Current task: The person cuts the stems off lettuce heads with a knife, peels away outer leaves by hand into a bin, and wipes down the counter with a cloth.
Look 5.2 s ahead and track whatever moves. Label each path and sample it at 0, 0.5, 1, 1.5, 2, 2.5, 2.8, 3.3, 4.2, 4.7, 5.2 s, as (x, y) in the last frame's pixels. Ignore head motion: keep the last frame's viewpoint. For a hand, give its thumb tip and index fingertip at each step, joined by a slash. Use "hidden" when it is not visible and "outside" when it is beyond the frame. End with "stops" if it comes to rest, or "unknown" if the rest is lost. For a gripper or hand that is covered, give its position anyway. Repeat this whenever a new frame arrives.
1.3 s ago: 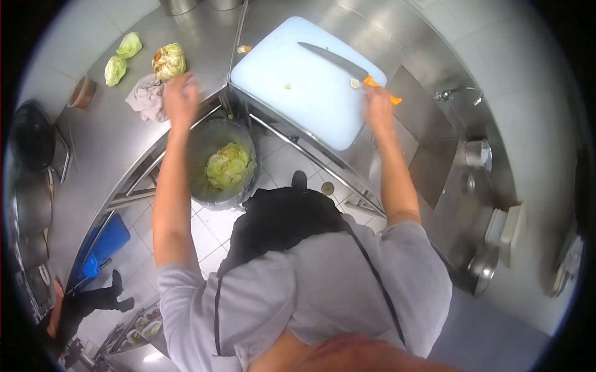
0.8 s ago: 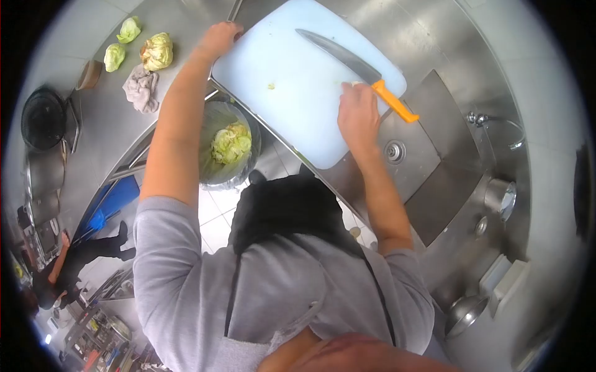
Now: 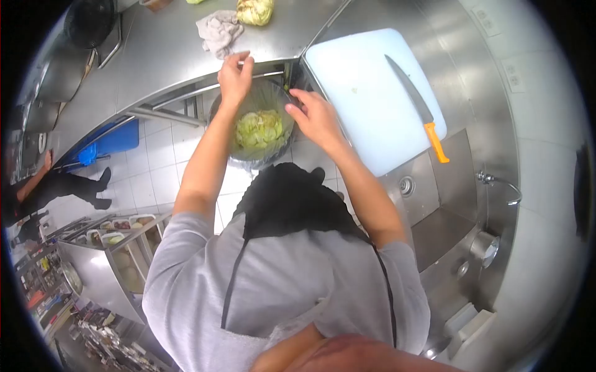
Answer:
large lettuce head with browned leaves: (254, 9) (259, 3) (276, 30) (374, 122) (385, 113) (376, 107) (377, 107) (373, 104) (338, 115) (270, 112) (205, 107)
knife with orange handle: (421, 107) (421, 107) (421, 107) (424, 112) (417, 163) (393, 171) (387, 166) (390, 155) (420, 112) (418, 117) (418, 117)
pale lettuce stem end: hidden hidden hidden hidden hidden hidden (392, 108) (389, 104) (393, 95) (360, 95) hidden
left hand: (254, 59)/(249, 54) (270, 14)/outside (257, 34)/(281, 25) (366, 135)/(380, 105) (389, 117)/(390, 81) (393, 92)/(377, 82) (392, 101)/(378, 89) (385, 97)/(374, 92) (333, 109)/(343, 85) (262, 120)/(263, 93) (206, 116)/(183, 93)
right hand: (294, 108)/(297, 94) (402, 171)/(408, 164) (398, 136)/(403, 125) (428, 132)/(430, 121) (412, 183)/(416, 174) (393, 200)/(397, 189) (384, 193)/(390, 182) (389, 188)/(392, 184) (413, 125)/(420, 114) (357, 100)/(356, 91) (215, 108)/(223, 90)

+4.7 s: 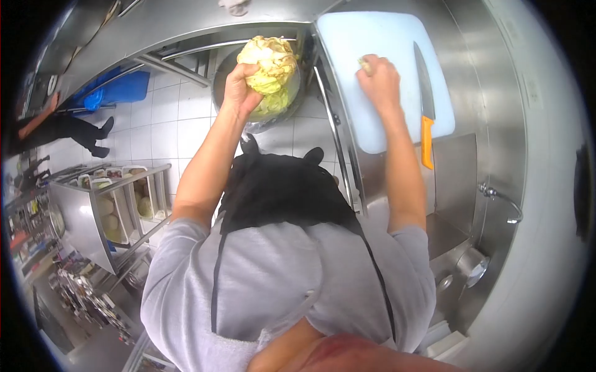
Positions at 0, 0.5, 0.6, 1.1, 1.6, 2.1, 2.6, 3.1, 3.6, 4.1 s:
large lettuce head with browned leaves: (267, 64) (202, 52) (197, 53) (199, 47) (197, 54) (202, 56) (199, 78) (195, 78) (218, 53) (222, 47)
curled outer lettuce leaf: hidden hidden hidden hidden hidden hidden (244, 49) (254, 59) hidden hidden
left hand: (255, 68)/(264, 46) (202, 59)/(188, 38) (197, 60)/(185, 36) (193, 57)/(186, 33) (185, 63)/(178, 45) (185, 56)/(197, 36) (185, 70)/(210, 55) (183, 77)/(199, 63) (194, 48)/(210, 40) (210, 55)/(206, 36)
right hand: (361, 69)/(362, 61) (213, 53)/(224, 37) (212, 54)/(223, 39) (205, 46)/(211, 26) (233, 58)/(236, 49) (220, 39)/(220, 34) (258, 35)/(256, 29) (261, 57)/(263, 52) (227, 39)/(233, 32) (228, 47)/(245, 30)

